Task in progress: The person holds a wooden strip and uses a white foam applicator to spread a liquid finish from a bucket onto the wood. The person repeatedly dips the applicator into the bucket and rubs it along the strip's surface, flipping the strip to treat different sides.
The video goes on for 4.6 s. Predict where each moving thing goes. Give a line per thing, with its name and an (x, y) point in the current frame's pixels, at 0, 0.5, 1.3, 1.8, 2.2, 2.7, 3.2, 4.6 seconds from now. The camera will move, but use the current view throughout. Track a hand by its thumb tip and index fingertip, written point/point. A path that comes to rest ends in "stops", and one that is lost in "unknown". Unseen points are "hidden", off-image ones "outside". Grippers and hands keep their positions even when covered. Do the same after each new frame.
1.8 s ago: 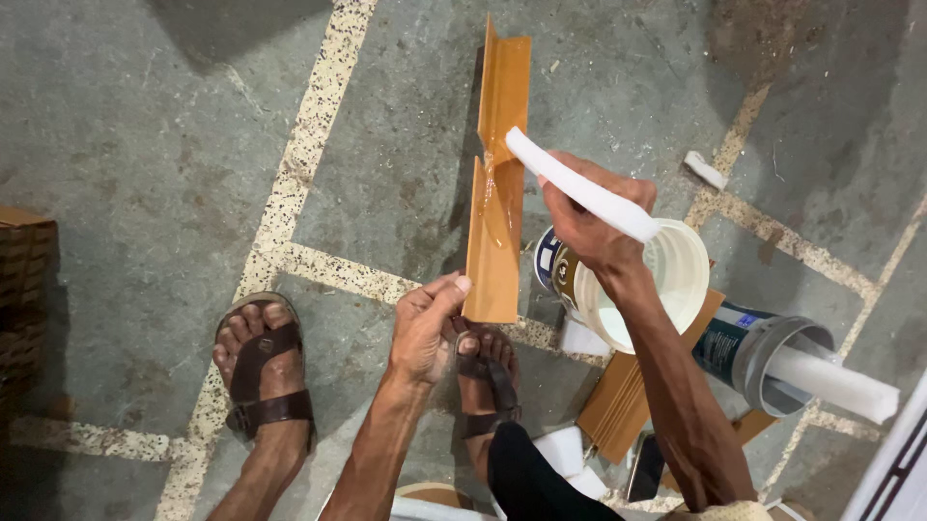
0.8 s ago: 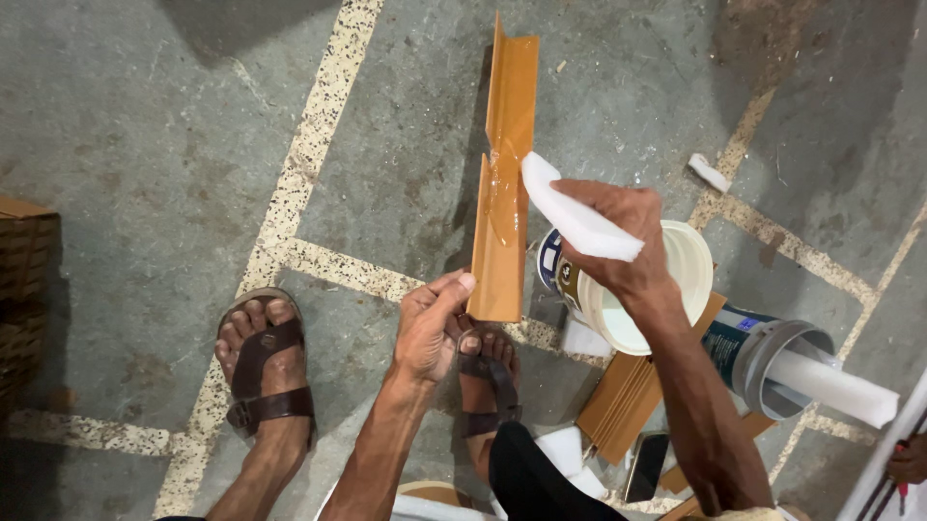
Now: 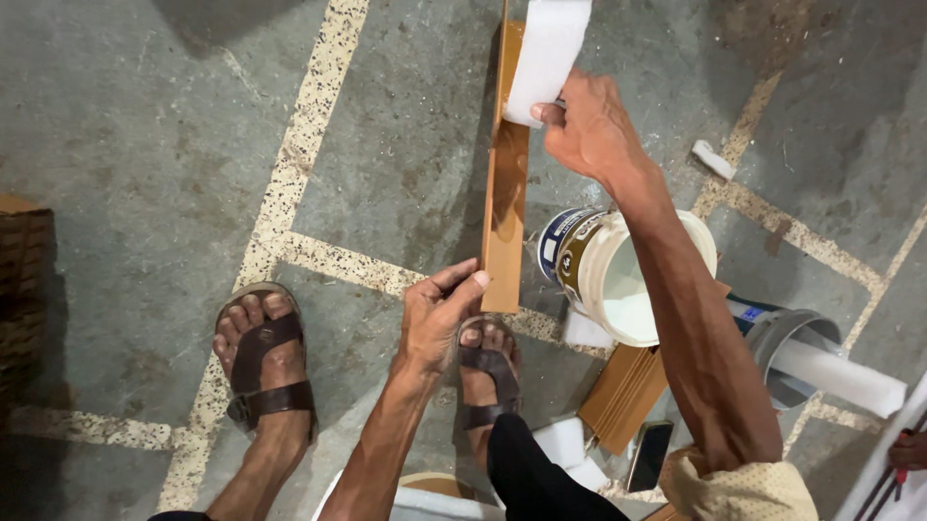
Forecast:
notched wooden angle strip: (508, 162) (508, 169) (499, 159) (502, 155) (497, 152) (367, 248) (414, 193) (445, 117)
white foam applicator: (547, 55) (542, 91) (526, 267) (555, 163) (637, 223) (699, 235) (580, 326) (623, 191)
left hand: (478, 280)/(484, 263) (477, 278)/(474, 263) (461, 271)/(449, 248) (465, 270)/(457, 249) (452, 263)/(448, 225) (202, 220)/(271, 240) (392, 222)/(400, 167) (441, 204)/(480, 202)
right hand: (551, 109)/(545, 90) (536, 146)/(534, 132) (531, 303)/(508, 300) (537, 219)/(529, 216) (575, 287)/(564, 284) (585, 273)/(589, 243) (487, 335)/(474, 247) (547, 189)/(563, 180)

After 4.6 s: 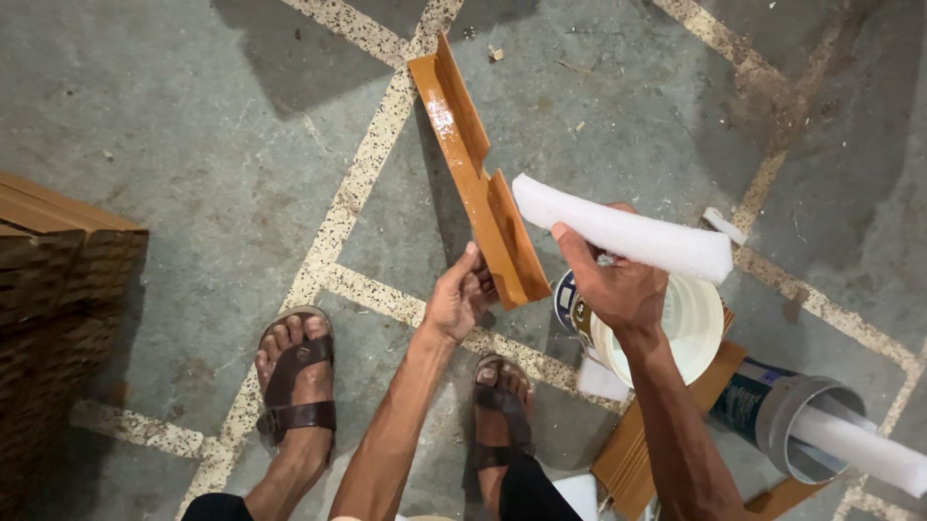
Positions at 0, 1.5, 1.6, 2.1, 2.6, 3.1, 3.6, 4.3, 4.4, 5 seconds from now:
notched wooden angle strip: (477, 177) (464, 249) (462, 249) (461, 245) (465, 244) (465, 247) (463, 245) stops
white foam applicator: (623, 232) (501, 82) (499, 84) (501, 170) (493, 92) (506, 87) (487, 105) (532, 114) (496, 115) (521, 178)
left hand: (469, 247)/(503, 249) (450, 344)/(458, 337) (449, 343)/(456, 339) (448, 342)/(454, 335) (450, 343)/(458, 337) (449, 342)/(458, 337) (449, 341)/(459, 337) (446, 337)/(459, 335) stops
right hand: (560, 228)/(574, 222) (491, 119)/(487, 104) (492, 119)/(485, 106) (496, 210)/(485, 191) (502, 129)/(494, 113) (517, 123)/(508, 108) (495, 133)/(482, 121) (511, 150)/(503, 141) (501, 138)/(486, 126) (504, 208)/(484, 199)

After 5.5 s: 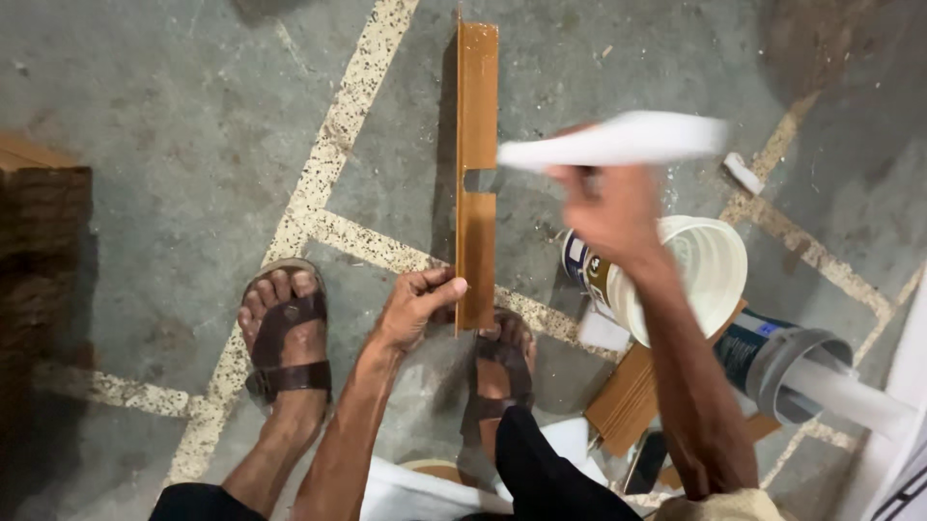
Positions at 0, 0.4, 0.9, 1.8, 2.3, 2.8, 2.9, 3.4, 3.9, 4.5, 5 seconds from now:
white foam applicator: (616, 142) (776, 317) (677, 262) (636, 271) (506, 243) (574, 191) (550, 182) (521, 246) (545, 349) (535, 375) (520, 309)
left hand: (460, 287)/(472, 281) (470, 291)/(467, 252) (454, 281)/(477, 257) (469, 274)/(480, 268) (473, 275)/(479, 273) (473, 275)/(479, 269) (473, 277)/(479, 270) (460, 274)/(472, 267) (462, 267)/(474, 265) (461, 263)/(470, 255) (458, 263)/(465, 254)
right hand: (555, 173)/(550, 161) (695, 304)/(709, 286) (637, 284)/(642, 266) (575, 303)/(577, 286) (499, 230)/(496, 206) (516, 214)/(528, 201) (508, 212)/(512, 200) (510, 255)/(490, 243) (517, 342)/(497, 326) (515, 357)/(501, 334) (496, 308)/(488, 277)

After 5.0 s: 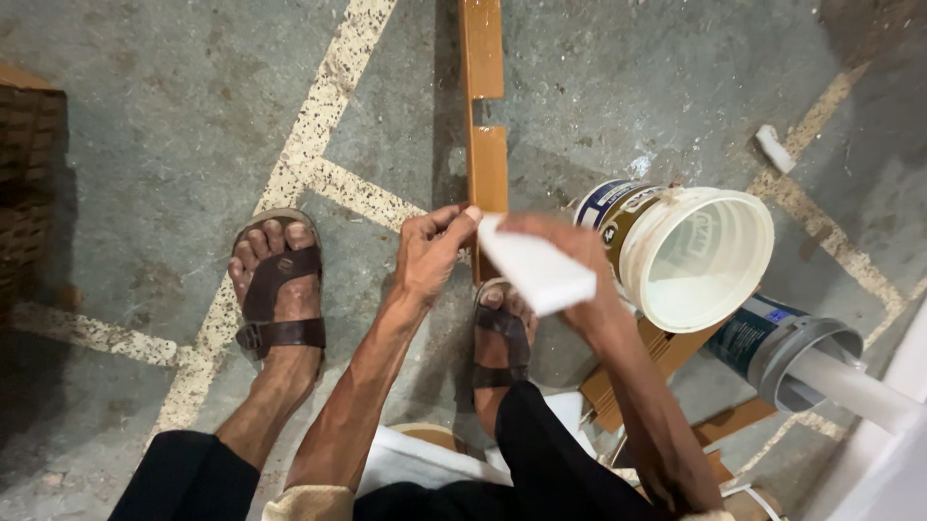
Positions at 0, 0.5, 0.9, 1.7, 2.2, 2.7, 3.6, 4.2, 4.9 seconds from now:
notched wooden angle strip: (484, 116) (514, 94) (523, 79) (689, 89) outside stops
white foam applicator: (536, 266) (636, 172) (610, 258) (887, 331) outside (774, 370) (726, 321) outside (920, 313)
notched wooden angle strip: hidden hidden hidden hidden (746, 346) (746, 346) (740, 351) outside (922, 260)
left hand: (472, 214)/(479, 205) (434, 206)/(450, 222) (421, 205)/(442, 210) (464, 214)/(469, 167) (684, 23)/(668, 39) (496, 200)/(508, 207) (473, 188)/(484, 191) (877, 453)/outside (646, 254)/(646, 239)
right hand: (510, 264)/(503, 230) (566, 196)/(558, 198) (552, 293)/(537, 271) (816, 323)/(832, 305) (870, 351)/(893, 342) (754, 340)/(768, 334) (697, 323)/(769, 327) outside (770, 262)/outside

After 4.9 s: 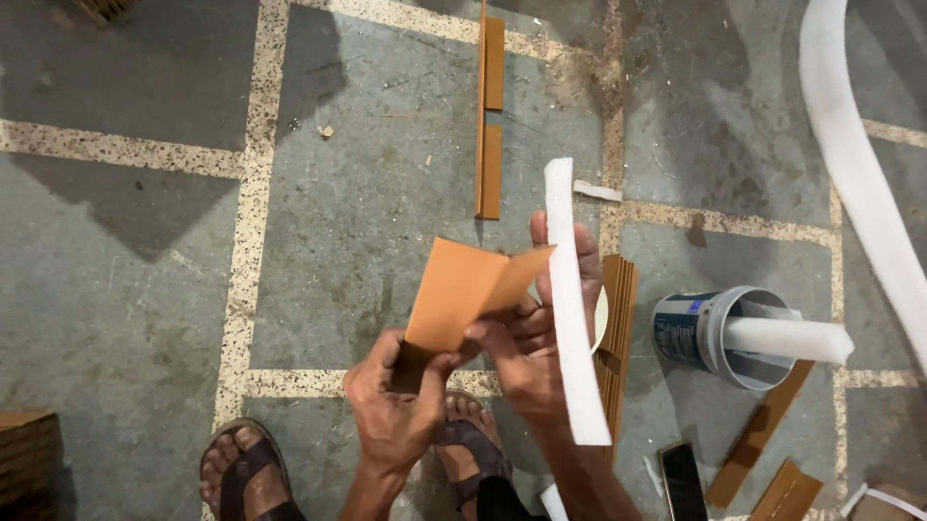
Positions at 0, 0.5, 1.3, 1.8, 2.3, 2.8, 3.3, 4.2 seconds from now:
white foam applicator: (572, 304) (477, 352) (588, 334) (547, 272) (604, 265) (579, 309) (537, 246) (583, 105)
notched wooden angle strip: (461, 304) (339, 262) (350, 284) (347, 317) (418, 291) (468, 299) (472, 272) (451, 277)
left hand: (443, 356)/(435, 347) (316, 280)/(321, 269) (348, 323)/(368, 300) (379, 390)/(401, 362) (396, 409)/(424, 368) (405, 405)/(453, 361) (420, 388)/(448, 326) (399, 398)/(441, 332)
right hand: (469, 328)/(562, 235) (422, 419)/(475, 289) (563, 305)/(574, 272) (521, 288)/(529, 273) (584, 285)/(585, 292) (582, 313)/(594, 334) (522, 220)/(527, 197) (530, 146)/(529, 131)

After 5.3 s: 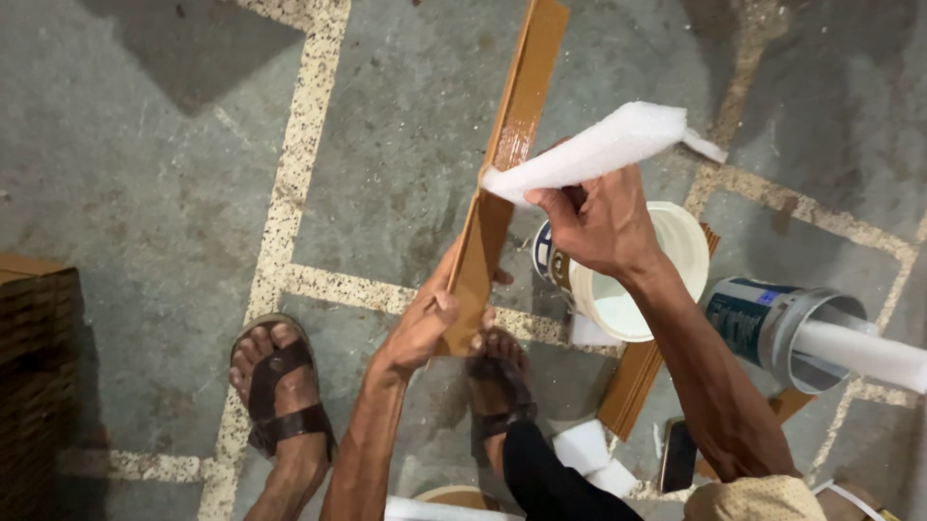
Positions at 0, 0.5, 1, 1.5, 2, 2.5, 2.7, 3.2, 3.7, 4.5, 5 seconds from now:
white foam applicator: (587, 153) (584, 156) (551, 207) (582, 173) (489, 105) (498, 240) (510, 302) (498, 137) (571, 210) (521, 303) (486, 60)
notched wooden angle strip: (501, 181) (490, 184) (481, 181) (449, 198) (450, 190) (448, 192) (447, 182) (445, 176) (446, 174) (442, 177) (442, 168)
left hand: (441, 292)/(474, 226) (450, 285)/(470, 230) (450, 285)/(465, 230) (410, 260)/(457, 238) (430, 257)/(455, 250) (428, 259)/(448, 242) (431, 252)/(446, 236) (433, 245)/(450, 233) (433, 242)/(450, 231) (424, 242)/(449, 238) (427, 238)/(450, 237)
right hand: (531, 189)/(528, 176) (529, 190)/(527, 183) (508, 215)/(505, 210) (523, 216)/(521, 210) (486, 158)/(480, 144) (497, 279)/(481, 275) (503, 332)/(488, 325) (462, 192)/(469, 172) (516, 243)/(526, 218) (497, 333)/(495, 318) (481, 83)/(482, 70)

